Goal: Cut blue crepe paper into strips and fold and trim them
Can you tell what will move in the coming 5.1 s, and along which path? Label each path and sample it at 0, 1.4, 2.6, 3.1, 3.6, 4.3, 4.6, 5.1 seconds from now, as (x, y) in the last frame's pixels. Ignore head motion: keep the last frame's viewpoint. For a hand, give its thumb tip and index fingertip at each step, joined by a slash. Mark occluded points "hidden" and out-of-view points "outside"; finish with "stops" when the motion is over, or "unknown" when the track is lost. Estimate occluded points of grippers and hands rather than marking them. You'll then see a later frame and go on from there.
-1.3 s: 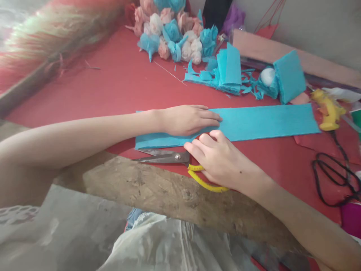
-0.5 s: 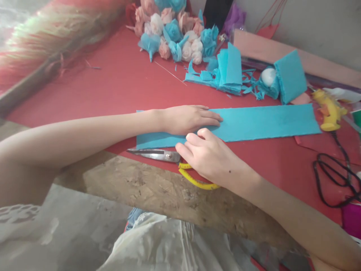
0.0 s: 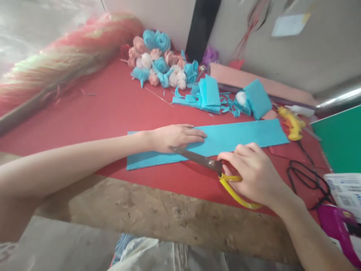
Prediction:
scissors with yellow and red handles: (215, 166) (214, 118) stops
stack of long blue crepe paper strips: (212, 141) (199, 148) (187, 150) (186, 151) (179, 144) (264, 154) stops
single blue crepe paper strip: hidden hidden hidden hidden (180, 144) (165, 131) (163, 130) (166, 129)
left hand: (191, 146)/(206, 146) (180, 139)/(193, 134) (172, 133)/(181, 135) (175, 137)/(174, 139) (160, 126)/(160, 128) (215, 152)/(217, 156) (208, 161)/(214, 163) (206, 156)/(221, 161)
right hand: (227, 162)/(219, 161) (211, 141)/(208, 130) (220, 134)/(215, 139) (215, 142)/(213, 136) (258, 161)/(264, 167) (223, 146)/(228, 156) (232, 144)/(228, 154) (243, 162)/(228, 152)

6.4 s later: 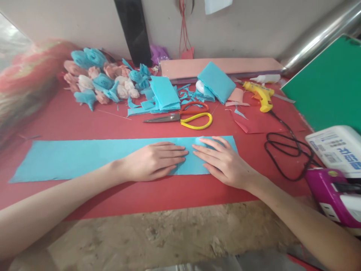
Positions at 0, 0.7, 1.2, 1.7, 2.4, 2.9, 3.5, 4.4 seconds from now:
left hand: (175, 168)/(188, 163) (175, 165)/(188, 162) (173, 166)/(185, 162) (172, 165)/(184, 161) (173, 164)/(185, 162) (192, 161)/(195, 154) (195, 172)/(204, 144) (194, 173)/(204, 150)
right hand: (204, 163)/(191, 155) (213, 162)/(202, 152) (213, 163)/(202, 155) (212, 164)/(201, 156) (219, 164)/(205, 158) (217, 163)/(205, 156) (215, 161)/(203, 153) (215, 140)/(211, 136)

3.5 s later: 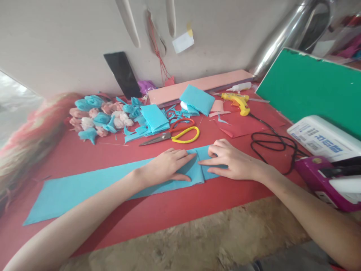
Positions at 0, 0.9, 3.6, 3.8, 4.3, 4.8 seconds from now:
single blue crepe paper strip: (116, 176) (114, 176) (110, 181) (113, 181) (115, 179) (136, 187)
left hand: (192, 183)/(196, 155) (191, 184)/(198, 160) (194, 174)/(200, 172) (197, 183)/(208, 173) (192, 172)/(209, 168) (194, 167)/(201, 169)
right hand: (208, 170)/(197, 164) (205, 150)/(202, 147) (167, 170)/(169, 175) (202, 151)/(202, 157) (207, 150)/(200, 151) (211, 147)/(204, 147)

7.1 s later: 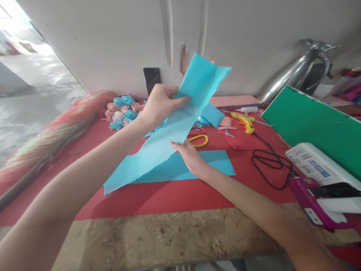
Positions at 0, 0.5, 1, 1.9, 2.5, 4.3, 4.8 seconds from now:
single blue crepe paper strip: (168, 137) (163, 175) (160, 187) (147, 195) (150, 191) (146, 194) (144, 193)
left hand: (189, 100)/(184, 106) (175, 111)/(170, 113) (185, 139)/(184, 138) (194, 178)/(200, 173) (198, 176)/(203, 165) (195, 172)/(195, 152) (194, 173)/(198, 173)
right hand: (169, 142)/(164, 132) (180, 151)/(176, 154) (197, 124)/(196, 123) (221, 148)/(217, 143) (213, 154)/(207, 143) unknown

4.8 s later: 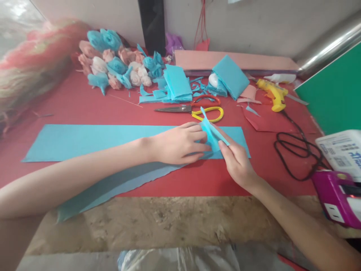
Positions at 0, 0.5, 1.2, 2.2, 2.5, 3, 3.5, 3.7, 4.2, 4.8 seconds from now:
single blue crepe paper strip: (138, 173) (133, 181) (128, 182) (130, 181) (130, 181) (135, 178) (141, 168) (142, 167) (142, 166) (153, 149)
left hand: (202, 155)/(206, 154) (176, 163)/(178, 164) (174, 162)/(187, 155) (172, 159)/(186, 154) (172, 158)/(186, 153) (181, 154)/(191, 150) (198, 146)/(209, 140) (197, 146)/(211, 140) (196, 149)/(215, 151) (196, 168)/(204, 145)

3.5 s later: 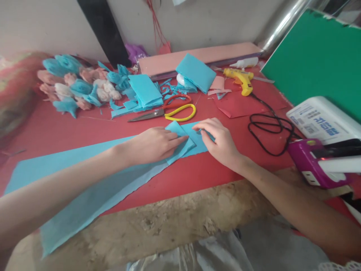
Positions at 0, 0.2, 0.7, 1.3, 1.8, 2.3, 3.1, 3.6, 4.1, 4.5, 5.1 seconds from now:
single blue crepe paper strip: (121, 183) (122, 182) (121, 181) (129, 161) (121, 187) (146, 158) (134, 171) (141, 169) (120, 168) (118, 169) (113, 168)
left hand: (176, 147)/(187, 139) (176, 147)/(189, 138) (176, 150)/(195, 147) (178, 169)/(183, 145) (163, 172)/(168, 141) (154, 168)/(153, 134) (115, 172)/(135, 159) (139, 151)/(168, 153) (164, 160)/(178, 150) (175, 172)/(187, 157) (174, 167)/(182, 152)
right hand: (203, 131)/(192, 133) (202, 131)/(192, 134) (203, 131)/(192, 134) (202, 135)/(190, 132) (199, 136)/(189, 132) (188, 148)/(176, 146) (186, 152)/(178, 150) (186, 143)/(177, 136) (186, 149)/(186, 155) (193, 144)/(191, 151) (188, 148)/(179, 141)

